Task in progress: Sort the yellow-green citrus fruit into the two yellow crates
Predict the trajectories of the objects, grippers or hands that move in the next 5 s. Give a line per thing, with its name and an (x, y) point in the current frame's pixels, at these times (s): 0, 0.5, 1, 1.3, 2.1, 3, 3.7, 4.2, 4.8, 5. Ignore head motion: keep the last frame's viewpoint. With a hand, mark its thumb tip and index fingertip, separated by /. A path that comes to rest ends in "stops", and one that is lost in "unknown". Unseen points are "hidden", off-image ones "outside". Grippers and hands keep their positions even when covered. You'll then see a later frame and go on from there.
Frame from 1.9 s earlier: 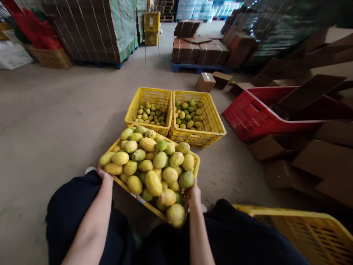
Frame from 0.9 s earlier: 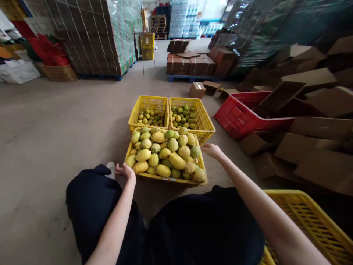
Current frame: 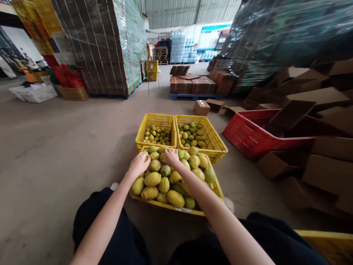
large ridged yellow citrus: (164, 153) (165, 151) (222, 173) (219, 171) (196, 168) (195, 166) (196, 161) (196, 160) (194, 163) (195, 164)
small green citrus: hidden hidden hidden (170, 160) (169, 156) (163, 153) (172, 156) (175, 156) (169, 156) (167, 157)
left hand: (148, 158)/(149, 159) (147, 162)/(148, 163) (157, 165)/(158, 166) (174, 164)/(173, 160) (167, 149)/(174, 153) (161, 148)/(167, 153) (177, 162)/(173, 150) (178, 158)/(170, 153) (163, 153)/(171, 152) (163, 154)/(171, 153)
right hand: (163, 161)/(163, 153) (162, 155)/(166, 147) (231, 159)/(217, 157) (228, 159)/(217, 157) (201, 154)/(195, 158) (198, 157)/(192, 160) (187, 163)/(199, 154) (189, 161)/(203, 157) (201, 156)/(190, 157) (202, 156)/(192, 157)

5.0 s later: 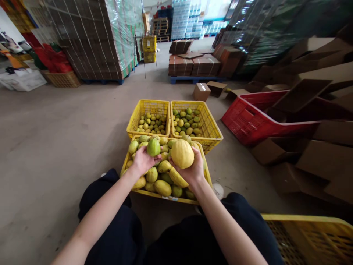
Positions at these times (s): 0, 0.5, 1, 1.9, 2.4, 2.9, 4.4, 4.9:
large ridged yellow citrus: (182, 154) (176, 150) (180, 154) (181, 156) (185, 152) hidden (198, 145) (170, 166)
small green citrus: (153, 147) (151, 147) (150, 149) (148, 147) (151, 145) (152, 144) (157, 134) hidden
left hand: (149, 144)/(157, 143) (147, 139)/(154, 144) (148, 142)/(155, 143) (145, 141)/(155, 141) (146, 143)/(155, 141) (158, 146)/(150, 139) (156, 131)/(157, 133) (144, 156)/(142, 152)

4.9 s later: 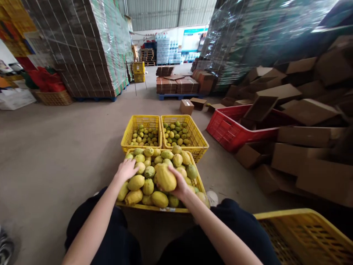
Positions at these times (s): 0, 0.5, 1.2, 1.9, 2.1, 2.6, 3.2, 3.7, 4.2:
large ridged yellow citrus: (165, 177) (183, 138) (179, 131) stops
plump yellow-green citrus: (136, 182) (136, 182) (134, 183) (183, 169) (186, 165) (194, 168) (191, 170) (180, 169) (176, 166)
elongated yellow citrus: (173, 185) (173, 185) (173, 185) (173, 185) (173, 185) (173, 185) (174, 179) (163, 158) (158, 158)
left hand: (140, 168)/(138, 164) (138, 171)/(137, 167) (134, 162)/(135, 157) (137, 167)/(136, 165) (144, 175)/(142, 176) (156, 183)/(154, 177) (176, 191)/(176, 178) (164, 160)/(162, 153) (156, 155)/(159, 153)
right hand: (166, 166)/(160, 171) (182, 138)/(179, 141) (140, 190)/(132, 182) (186, 158)/(178, 157) (190, 156)/(182, 156) (200, 158)/(191, 157) (197, 161)/(189, 161) (182, 161)/(179, 160) (181, 158)/(177, 157)

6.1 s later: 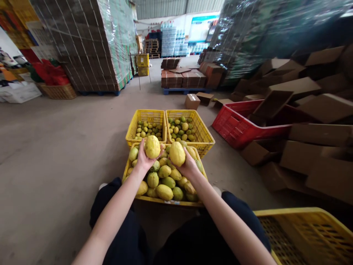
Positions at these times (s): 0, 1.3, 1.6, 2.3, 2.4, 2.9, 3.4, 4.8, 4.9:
elongated yellow citrus: (152, 147) (158, 157) (156, 160) (157, 149) (157, 149) (155, 156) (155, 149) (150, 145) (147, 146)
blemished yellow citrus: hidden hidden (166, 167) (172, 147) (172, 147) (170, 158) (174, 149) stops
left hand: (145, 139)/(154, 139) (154, 142)/(160, 141) (157, 145)/(157, 146) (161, 151)/(153, 143) (162, 153)/(153, 142) (152, 144)/(158, 151) (159, 154)/(154, 144) (145, 138)/(150, 136) (142, 138)/(149, 136)
right hand: (181, 144)/(176, 147) (165, 153)/(161, 144) (150, 170)/(154, 151) (167, 153)/(175, 141) (167, 154)/(176, 141) (167, 147)/(164, 153) (169, 153)/(174, 141) (166, 157)/(170, 145) (165, 158)/(172, 145)

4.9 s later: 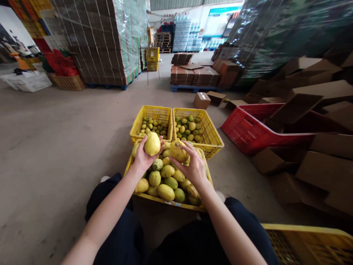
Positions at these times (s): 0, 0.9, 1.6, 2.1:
blemished yellow citrus: (179, 151) (181, 148) (183, 146) (186, 150)
right hand: (170, 158)/(179, 145) (189, 142)/(180, 143) (192, 141)/(182, 142) (195, 141)/(181, 142)

